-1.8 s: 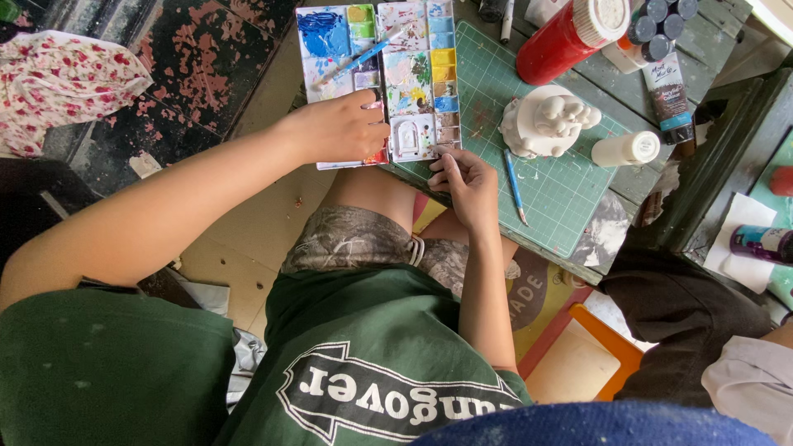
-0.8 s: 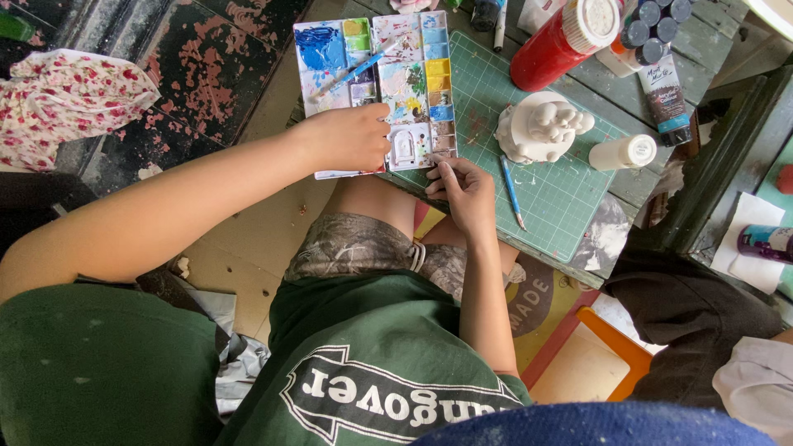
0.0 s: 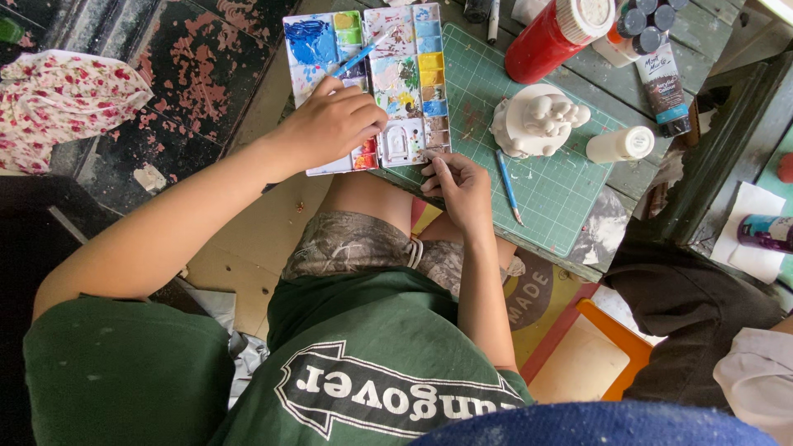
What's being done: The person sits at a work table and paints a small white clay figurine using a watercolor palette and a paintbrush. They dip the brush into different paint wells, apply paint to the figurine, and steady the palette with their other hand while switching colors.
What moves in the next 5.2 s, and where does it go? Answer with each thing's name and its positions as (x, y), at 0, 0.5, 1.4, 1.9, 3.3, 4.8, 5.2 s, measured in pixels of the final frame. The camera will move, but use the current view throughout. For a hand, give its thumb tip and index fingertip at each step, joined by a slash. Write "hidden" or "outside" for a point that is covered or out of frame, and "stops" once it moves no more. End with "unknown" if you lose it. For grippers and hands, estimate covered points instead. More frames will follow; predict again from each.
thin blue paintbrush: (508, 186) (508, 186) (508, 186) (508, 186) (508, 186) (401, 181) (401, 173)
left hand: (377, 131)/(376, 128) (354, 143)/(349, 146) (360, 127)/(356, 121) (354, 145)/(352, 141) (372, 141)/(364, 138) (367, 167)/(364, 159) (370, 166)/(367, 160)
right hand: (434, 155)/(425, 153) (434, 156)/(424, 153) (433, 154)/(424, 152) (434, 156)/(424, 153) (432, 157)/(425, 148) (389, 166)/(397, 161) (386, 155)/(392, 156)

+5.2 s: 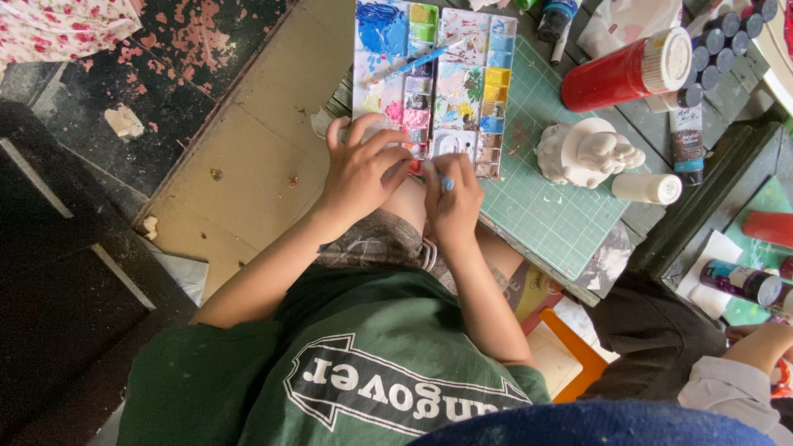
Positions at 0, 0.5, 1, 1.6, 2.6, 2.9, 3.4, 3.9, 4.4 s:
thin blue paintbrush: (441, 180) (431, 205) (440, 196) (485, 177) (478, 170) stops
left hand: (407, 165)/(406, 160) (402, 156)/(411, 142) (410, 148)/(418, 136) (410, 139)/(408, 135) (404, 149)/(400, 133) (405, 140)/(401, 141) (403, 127)/(400, 122) (364, 144)/(361, 144) (411, 138)/(411, 131)
right hand: (427, 159)/(435, 161) (421, 184)/(422, 177) (433, 184)/(432, 180) (499, 167)/(485, 162) (495, 160)/(484, 158) stops

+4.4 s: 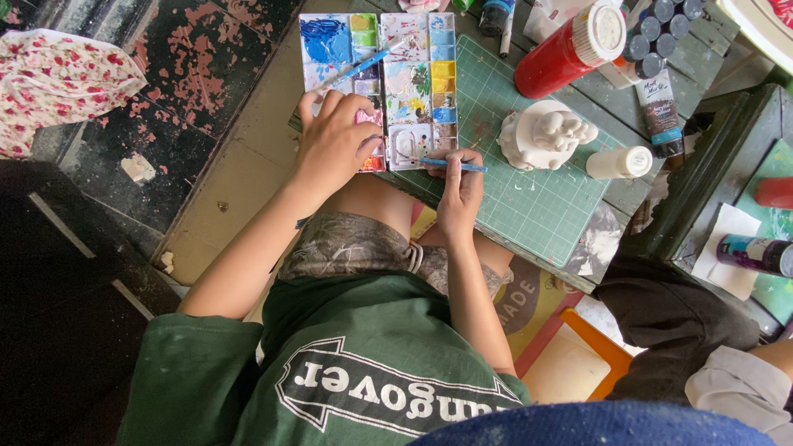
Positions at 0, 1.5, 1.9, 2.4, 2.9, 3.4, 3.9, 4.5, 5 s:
thin blue paintbrush: (446, 164) (408, 169) (400, 169) (386, 169) (401, 147) (409, 151) (401, 153) (421, 144) (414, 148)
left hand: (378, 143)/(376, 136) (330, 151)/(333, 148) (335, 138)/(303, 95) (319, 147)/(300, 96) (317, 149)/(309, 101) (316, 140)/(287, 86) (316, 152)/(296, 96) (321, 146)/(304, 95) (342, 150)/(348, 145)
right hand: (455, 152)/(449, 151) (396, 163)/(399, 155) (388, 162)/(388, 154) (372, 159)/(370, 149) (390, 135)/(381, 131) (403, 142)/(395, 136) (391, 147)/(387, 143) (424, 125)/(418, 120) (410, 133)/(406, 128)

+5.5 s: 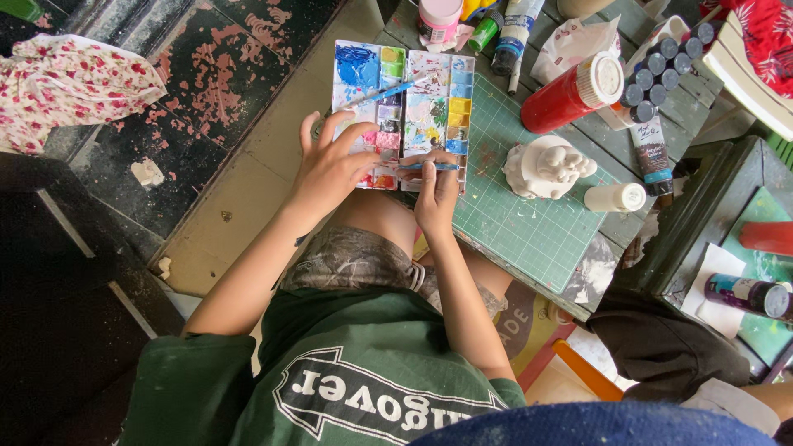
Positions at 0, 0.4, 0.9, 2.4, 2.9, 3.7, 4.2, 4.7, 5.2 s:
thin blue paintbrush: (426, 166) (437, 170) (441, 173) (413, 171) (436, 173) (426, 167) (422, 180) (422, 187) (419, 194)
left hand: (372, 169)/(374, 164) (366, 163)/(365, 158) (340, 174)/(335, 173) (383, 194)/(342, 129) (387, 192)/(348, 129) (383, 194)/(343, 129) stops
right hand: (428, 152)/(423, 151) (444, 157)/(439, 152) (446, 159)/(441, 156) (405, 171)/(400, 164) (423, 169)/(417, 169) (406, 180)/(410, 172) (398, 186)/(409, 183) (397, 189)/(409, 186) (393, 183)/(406, 187)

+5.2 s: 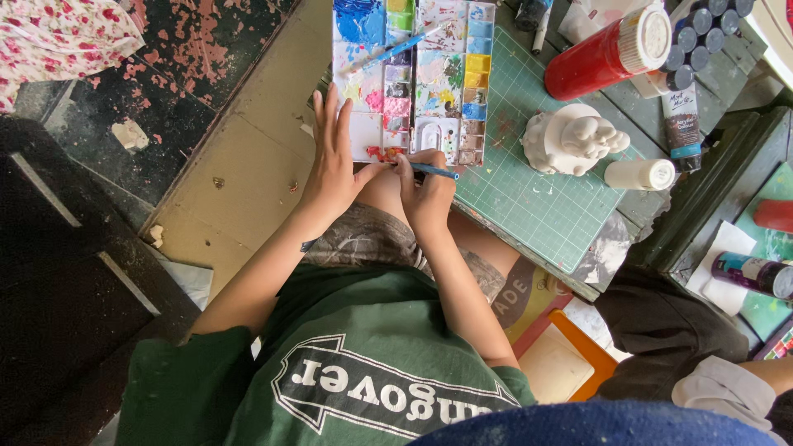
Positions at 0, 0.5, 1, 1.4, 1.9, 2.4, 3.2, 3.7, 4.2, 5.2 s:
thin blue paintbrush: (428, 168) (420, 171) (436, 153) (438, 152) (454, 147) (448, 140) (482, 159) (482, 181) (498, 173) (424, 92)
left hand: (384, 165)/(347, 97) (383, 165)/(346, 99) (384, 166)/(347, 100) (384, 163)/(349, 98) (354, 147)/(345, 99) (355, 148)/(345, 96) (357, 136)/(355, 133) (369, 88)/(362, 68) (367, 97)/(386, 87) (367, 104)/(367, 97)
right hand: (400, 156)/(414, 161) (395, 160)/(406, 164) (410, 151)/(422, 152) (410, 146)/(417, 150) (426, 145)/(431, 147) (419, 139)/(426, 139) (450, 151)/(462, 144) (467, 149)/(474, 153) (480, 150)/(492, 149) (407, 87)/(411, 81)

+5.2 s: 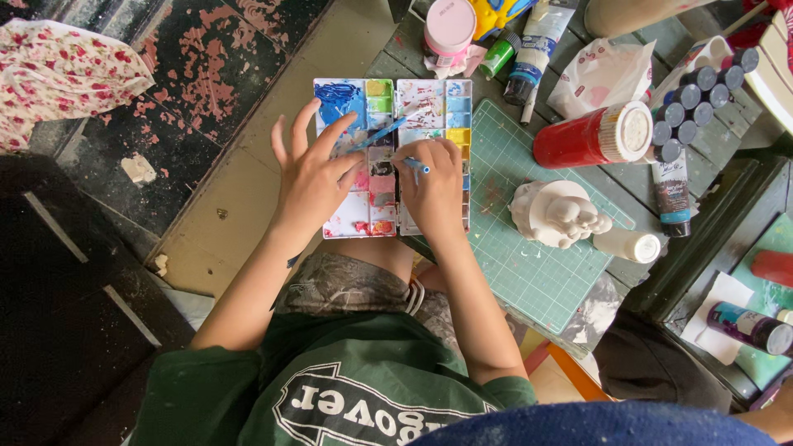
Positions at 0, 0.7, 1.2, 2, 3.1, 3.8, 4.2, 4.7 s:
thin blue paintbrush: (413, 164) (406, 167) (413, 187) (426, 185) (416, 153) (423, 136) (422, 136) (417, 160)
left hand: (358, 170)/(358, 165) (370, 171)/(365, 169) stops
right hand: (397, 158)/(400, 155) (398, 168)/(401, 160) (403, 180)/(402, 171) (413, 177)/(412, 170) (405, 162)/(416, 151) (398, 150)/(413, 142) (398, 152)/(413, 145) (396, 164)/(410, 161)

